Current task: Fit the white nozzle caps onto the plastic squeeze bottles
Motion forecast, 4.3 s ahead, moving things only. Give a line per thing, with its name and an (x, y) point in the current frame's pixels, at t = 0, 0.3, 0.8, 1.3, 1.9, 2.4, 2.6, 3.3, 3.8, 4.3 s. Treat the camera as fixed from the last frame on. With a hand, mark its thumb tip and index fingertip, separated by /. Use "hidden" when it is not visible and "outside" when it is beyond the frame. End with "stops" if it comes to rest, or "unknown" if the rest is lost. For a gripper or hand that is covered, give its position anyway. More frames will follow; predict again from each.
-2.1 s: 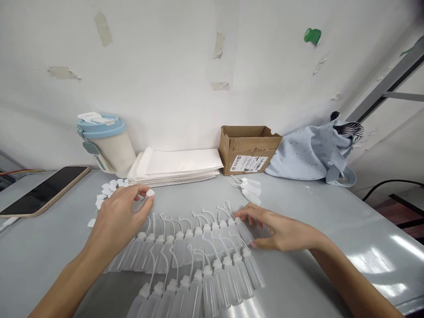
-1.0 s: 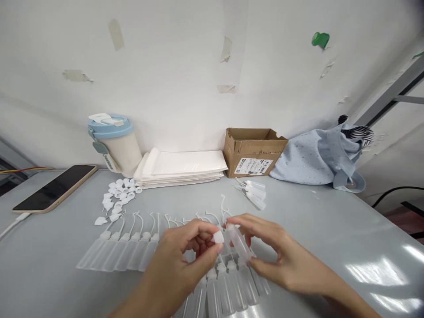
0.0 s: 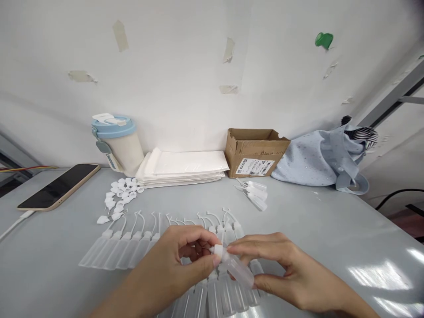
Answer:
translucent squeeze bottle: (239, 269) (240, 265) (239, 250) (241, 238) (241, 243) (240, 246) (240, 248) (237, 246) (260, 191) (260, 193)
white nozzle cap: (218, 253) (216, 253) (222, 252) (223, 246) (224, 249) (219, 249) (220, 250) (223, 247) (249, 187) (247, 188)
left hand: (222, 256)/(221, 252) (218, 259)/(219, 258) (222, 259)/(227, 263) (225, 251)/(228, 259) (228, 253)/(228, 265) (224, 242)/(213, 274) (225, 245)/(215, 275) (212, 253)/(225, 252) (189, 220)/(193, 217) (150, 195)/(152, 194)
right hand: (248, 282)/(221, 255) (254, 273)/(239, 288) (243, 256)/(237, 265) (242, 242)/(232, 233) (242, 241)/(241, 251) (244, 251)/(233, 239) (243, 254)/(237, 251) (236, 240)/(242, 261) (262, 187)/(257, 182) (254, 199)/(255, 181)

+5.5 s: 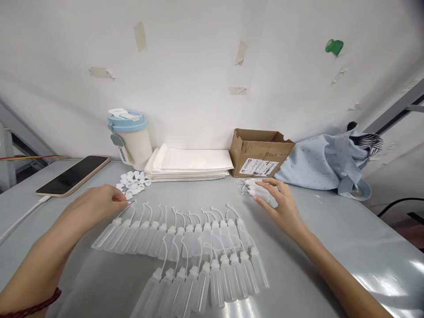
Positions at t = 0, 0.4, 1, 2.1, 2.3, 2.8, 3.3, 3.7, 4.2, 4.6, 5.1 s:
translucent squeeze bottle: (260, 269) (260, 269) (260, 269) (266, 268) (269, 270) (255, 240) (240, 241) (243, 240) (246, 242) (247, 241) (250, 246)
white nozzle cap: hidden (125, 197) (130, 186) (126, 180) (132, 180) (209, 227) (225, 232) (228, 236) (230, 240) (230, 243) (230, 247)
right hand: (255, 195)/(254, 184) (249, 218)/(249, 223) (272, 281)/(259, 254) (270, 291)/(263, 269) (277, 287)/(268, 271) (262, 273)/(239, 222) (234, 254)/(228, 234) (237, 249)/(231, 235) (236, 252)/(233, 238) (238, 252)/(233, 238) (231, 258)/(233, 250)

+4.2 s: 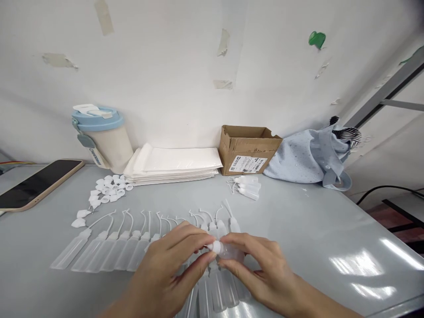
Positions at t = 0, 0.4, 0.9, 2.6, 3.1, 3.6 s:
translucent squeeze bottle: (231, 253) (232, 253) (234, 257) (236, 267) (236, 271) (237, 250)
white nozzle cap: (217, 247) (216, 250) (216, 255) (219, 266) (218, 268) (225, 250)
left hand: (210, 252)/(221, 249) (210, 254)/(222, 255) (206, 254)/(207, 272) (211, 271)/(223, 266) (215, 270)/(219, 269) unknown
right hand: (224, 260)/(221, 243) (226, 259)/(220, 244) (217, 268)/(221, 257) (224, 270)/(222, 283) (226, 286)/(220, 279) (232, 228)/(243, 254)

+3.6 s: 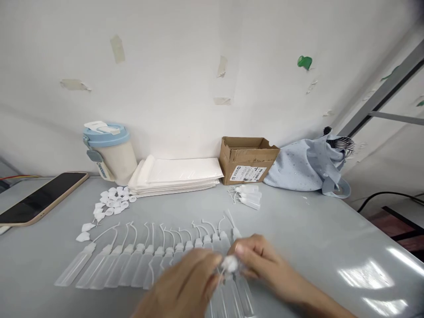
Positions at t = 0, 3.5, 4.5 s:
translucent squeeze bottle: (241, 262) (252, 197) (252, 197)
white nozzle cap: (229, 263) (242, 197) (242, 197)
translucent squeeze bottle: (237, 234) (238, 243) (227, 251)
white nozzle cap: hidden (123, 205) (207, 253)
right hand: (235, 240)/(247, 267) (248, 266)/(231, 232) (225, 260)/(210, 243)

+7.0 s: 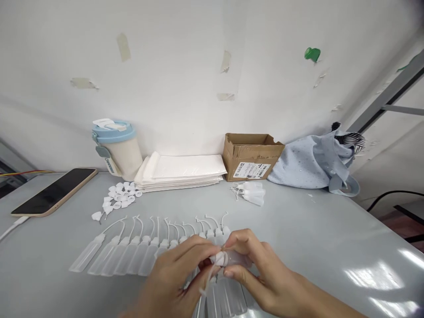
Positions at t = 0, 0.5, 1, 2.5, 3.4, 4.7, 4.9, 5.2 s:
translucent squeeze bottle: (237, 259) (237, 259) (233, 259) (232, 255) (229, 258) (256, 205) stops
white nozzle cap: (221, 259) (221, 258) (217, 258) (213, 257) (212, 256) (245, 201) stops
left hand: (212, 263)/(224, 257) (211, 266)/(226, 261) (213, 266)/(223, 259) (216, 258)/(214, 276) (209, 253)/(209, 262) (113, 196)/(110, 201) (111, 196)/(109, 201) (121, 199)/(120, 200)
right hand: (227, 267)/(225, 253) (226, 266)/(224, 252) (228, 271)/(221, 256) (232, 268)/(221, 247) (227, 265)/(213, 252) (256, 206)/(253, 203) stops

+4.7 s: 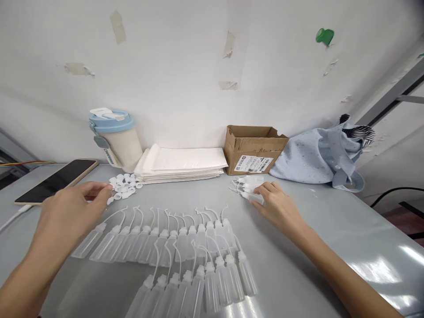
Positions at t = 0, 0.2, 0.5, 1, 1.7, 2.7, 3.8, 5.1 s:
translucent squeeze bottle: (256, 198) (256, 199) (256, 199) (249, 205) stops
translucent squeeze bottle: (248, 276) (248, 276) (248, 276) (248, 276) (249, 277) (234, 249) (229, 246) (228, 249)
white nozzle cap: hidden hidden hidden (126, 196) (134, 192) (209, 236) (202, 236) (204, 259)
left hand: (111, 186)/(109, 191) (110, 187)/(108, 191) (120, 190)/(119, 191) (129, 194)/(122, 197) (139, 193)/(131, 195) (212, 241)/(212, 234) (209, 230)/(211, 238) (209, 260)/(205, 259)
right hand: (256, 199)/(253, 197) (257, 200)/(255, 199) (254, 201)/(253, 198) (243, 231)/(247, 237) outside/(252, 272) (229, 268)/(221, 235) (226, 256)/(220, 235) (225, 261)/(217, 238)

